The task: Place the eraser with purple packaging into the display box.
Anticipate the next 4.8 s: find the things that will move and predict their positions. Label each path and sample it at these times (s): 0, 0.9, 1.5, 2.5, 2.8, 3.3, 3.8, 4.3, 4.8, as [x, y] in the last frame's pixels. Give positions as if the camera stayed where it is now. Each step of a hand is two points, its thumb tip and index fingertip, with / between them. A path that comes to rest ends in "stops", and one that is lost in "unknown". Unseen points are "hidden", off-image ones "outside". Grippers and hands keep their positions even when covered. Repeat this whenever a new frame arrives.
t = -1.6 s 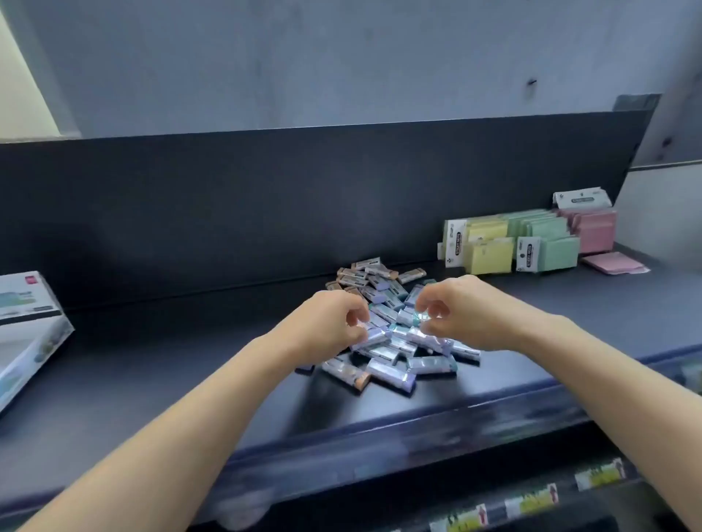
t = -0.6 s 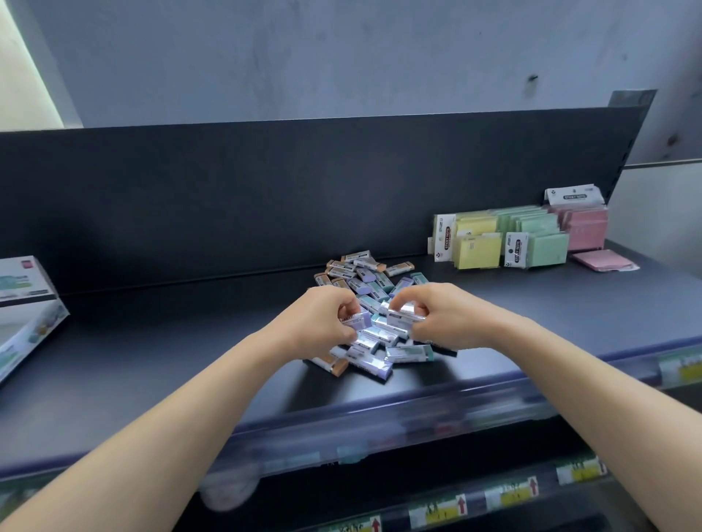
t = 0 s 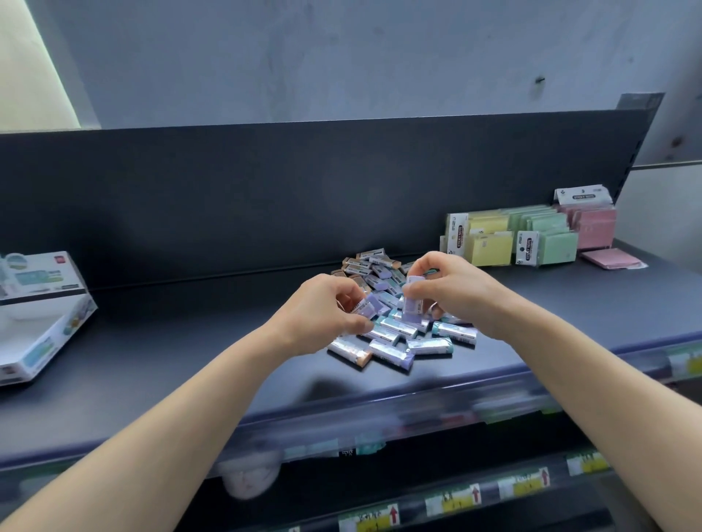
purple-wrapped eraser: [369, 308] [93, 316] outside outside outside outside outside [3, 331] outside
purple-wrapped eraser: [414, 298] [147, 308] [32, 286] [13, 313] [12, 316] [28, 315] stops
left hand: [373, 325]/[363, 316] [122, 330]/[114, 321] [6, 306]/outside [15, 335]/outside [12, 321]/outside outside/[4, 317] outside/[2, 319] [5, 334]/[16, 325] [2, 329]/[13, 318]
right hand: [402, 291]/[408, 284] [175, 321]/[154, 306] [51, 293]/[55, 280] [13, 308]/[43, 292] [25, 310]/[34, 301] [52, 303]/[51, 309] [60, 301]/[50, 309] [57, 299]/[49, 307] [44, 304]/[47, 307]

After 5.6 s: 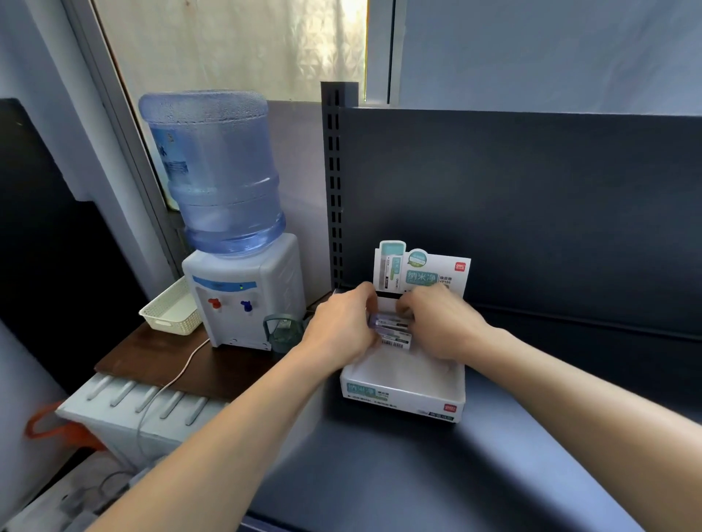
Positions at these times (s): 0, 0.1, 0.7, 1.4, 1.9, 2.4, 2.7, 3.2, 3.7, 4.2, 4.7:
left hand: [380, 328]/[376, 309] [379, 324]/[373, 305] [396, 333]/[387, 302] outside outside outside outside outside outside outside outside
right hand: [415, 323]/[401, 317] [413, 319]/[400, 313] [470, 300]/[453, 304] outside/[679, 367] outside outside outside outside outside outside outside

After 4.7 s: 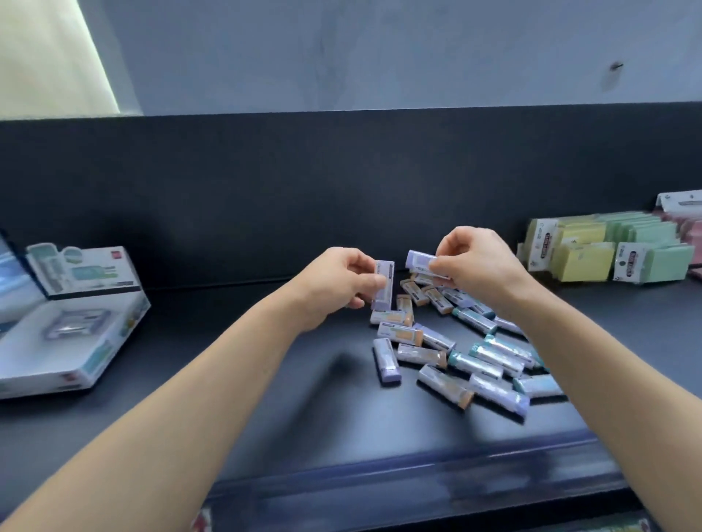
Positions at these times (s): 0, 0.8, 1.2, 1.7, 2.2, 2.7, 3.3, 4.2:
purple-wrapped eraser: [383, 285] [13, 330] [32, 358] [46, 358] [46, 350] [53, 348] stops
purple-wrapped eraser: [427, 264] [90, 289] [53, 318] [61, 335] [57, 336] [67, 334] stops
left hand: [383, 282]/[380, 275] [33, 337]/[17, 321] [42, 349]/[33, 339] [44, 349]/[51, 343] [42, 350]/[35, 339] [42, 342]/[38, 318] [230, 278]/[236, 281] [431, 308]/[435, 313]
right hand: [437, 267]/[436, 265] [120, 291]/[98, 283] [71, 316]/[69, 299] [73, 330]/[81, 320] [78, 324]/[84, 319] [100, 311]/[95, 307] [289, 261]/[281, 261] [488, 313]/[487, 314]

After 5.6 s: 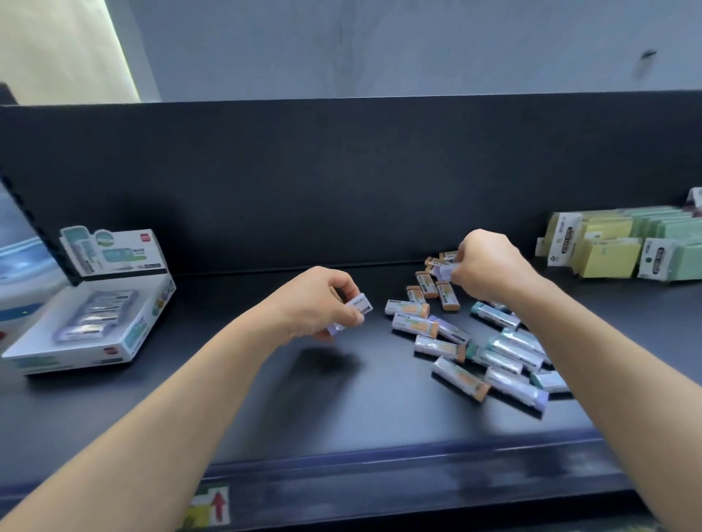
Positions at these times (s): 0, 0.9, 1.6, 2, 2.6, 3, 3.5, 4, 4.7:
purple-wrapped eraser: [350, 313] [78, 320] [74, 345] [54, 345] [73, 346] stops
purple-wrapped eraser: [444, 271] [119, 287] [84, 310] [72, 323] [67, 335] stops
left hand: [359, 320]/[359, 313] [74, 332]/[67, 318] [64, 344]/[48, 341] [45, 335]/[53, 334] [69, 279]/[88, 278] [275, 273]/[287, 280] [427, 305]/[440, 306] [444, 287]/[452, 288] [462, 277]/[468, 279]
right hand: [450, 270]/[462, 277] [133, 289]/[136, 287] [111, 305]/[93, 305] [100, 316]/[84, 317] [136, 285]/[116, 290] [337, 283]/[323, 286] [519, 291]/[504, 294] [539, 293]/[528, 295] [534, 288]/[530, 291]

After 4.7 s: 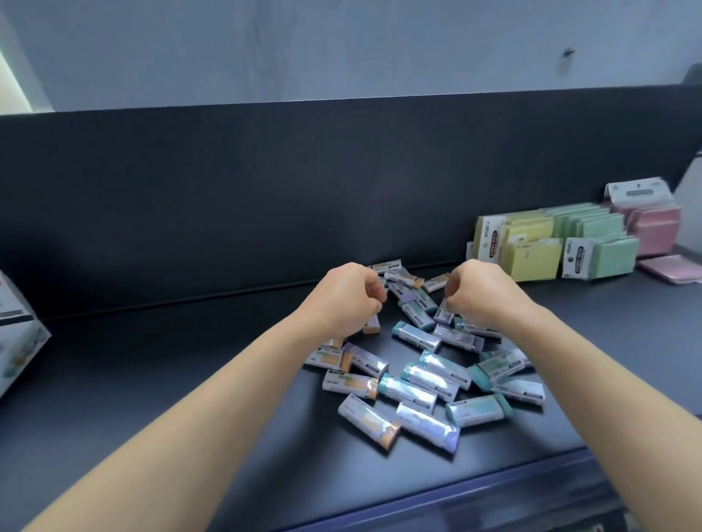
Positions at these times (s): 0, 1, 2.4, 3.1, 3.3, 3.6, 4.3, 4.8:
purple-wrapped eraser: hidden [406, 272] outside outside outside outside outside outside
purple-wrapped eraser: [445, 312] [440, 311] [99, 278] outside outside outside outside outside
left hand: [376, 297]/[384, 297] [408, 286]/[392, 291] [23, 313]/[6, 306] outside outside outside outside outside
right hand: [455, 300]/[452, 303] [447, 315]/[457, 302] [110, 288]/[97, 282] outside outside outside outside [10, 319]/outside

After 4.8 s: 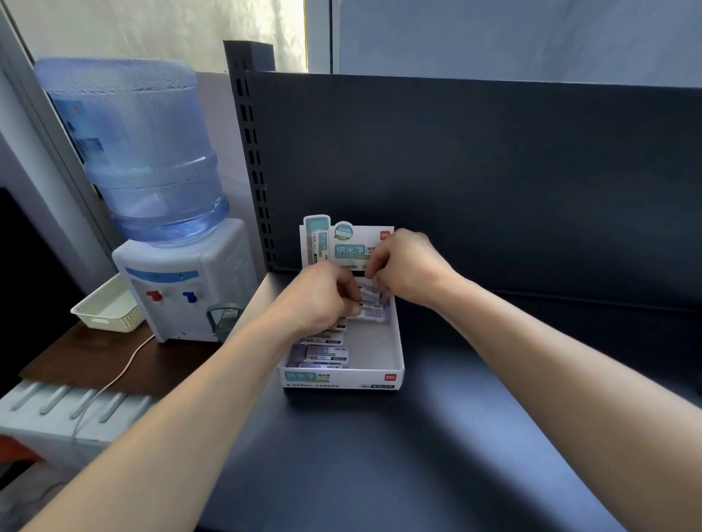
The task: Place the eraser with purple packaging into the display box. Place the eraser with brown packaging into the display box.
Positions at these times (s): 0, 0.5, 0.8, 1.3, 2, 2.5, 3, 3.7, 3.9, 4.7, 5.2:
purple-wrapped eraser: [369, 313] [372, 313] [367, 312] [367, 315] [367, 315] [373, 322] [376, 322] [377, 324] [377, 324] hidden hidden
left hand: [359, 305]/[363, 301] [360, 314]/[346, 292] [350, 320]/[344, 295] [350, 318]/[349, 309] [345, 294]/[350, 283] [359, 299]/[365, 289] [366, 299]/[364, 291] [360, 303]/[368, 289] [351, 302]/[360, 288] [492, 266]/[496, 272] outside
right hand: [384, 277]/[366, 279] [379, 279]/[362, 277] [372, 289]/[346, 280] [376, 278]/[354, 274] [417, 282]/[395, 284] [389, 312]/[393, 318] [390, 313]/[396, 319] [393, 314]/[398, 317] [393, 313]/[400, 317] [520, 288]/[510, 293] outside

